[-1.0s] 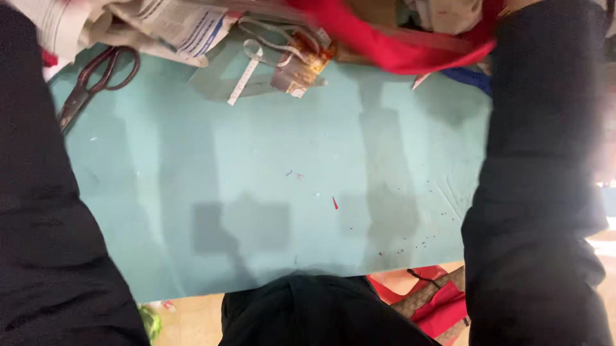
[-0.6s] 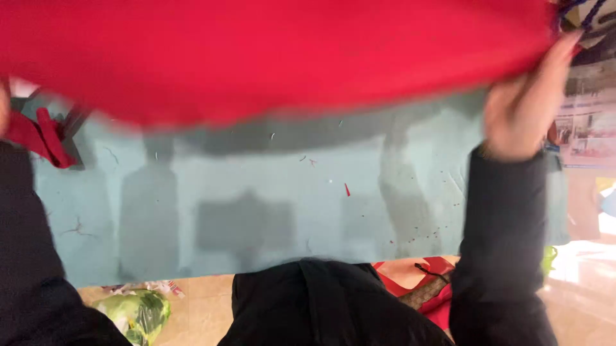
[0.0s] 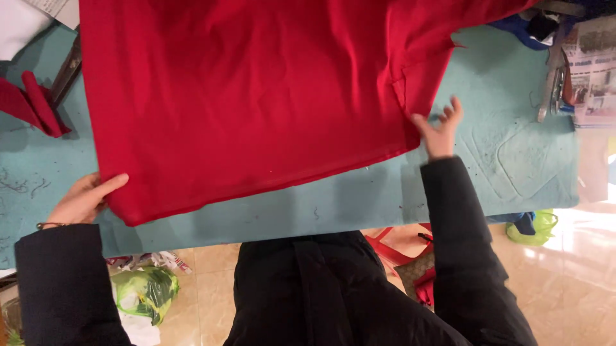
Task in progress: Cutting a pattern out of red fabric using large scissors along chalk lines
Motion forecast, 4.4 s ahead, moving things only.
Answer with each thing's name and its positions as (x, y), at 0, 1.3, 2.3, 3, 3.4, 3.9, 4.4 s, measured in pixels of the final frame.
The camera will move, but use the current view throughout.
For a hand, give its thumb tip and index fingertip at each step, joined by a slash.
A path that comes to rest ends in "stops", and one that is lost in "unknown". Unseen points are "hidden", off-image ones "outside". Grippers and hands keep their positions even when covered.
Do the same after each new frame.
large red fabric: (265, 96) (287, 148) (279, 98) (271, 99) (272, 131) (303, 126) (299, 134)
left hand: (123, 176)/(126, 169) (107, 225)/(98, 230) (101, 49)/(96, 38) (164, 197)/(144, 181) (111, 212)/(96, 216) (116, 214)/(113, 224) (106, 221)/(110, 229)
right hand: (416, 119)/(446, 102) (479, 182)/(486, 184) (472, 46)/(494, 33) (454, 161)/(481, 148) (455, 161)/(472, 160) (455, 151)/(469, 149) (478, 149)/(496, 144)

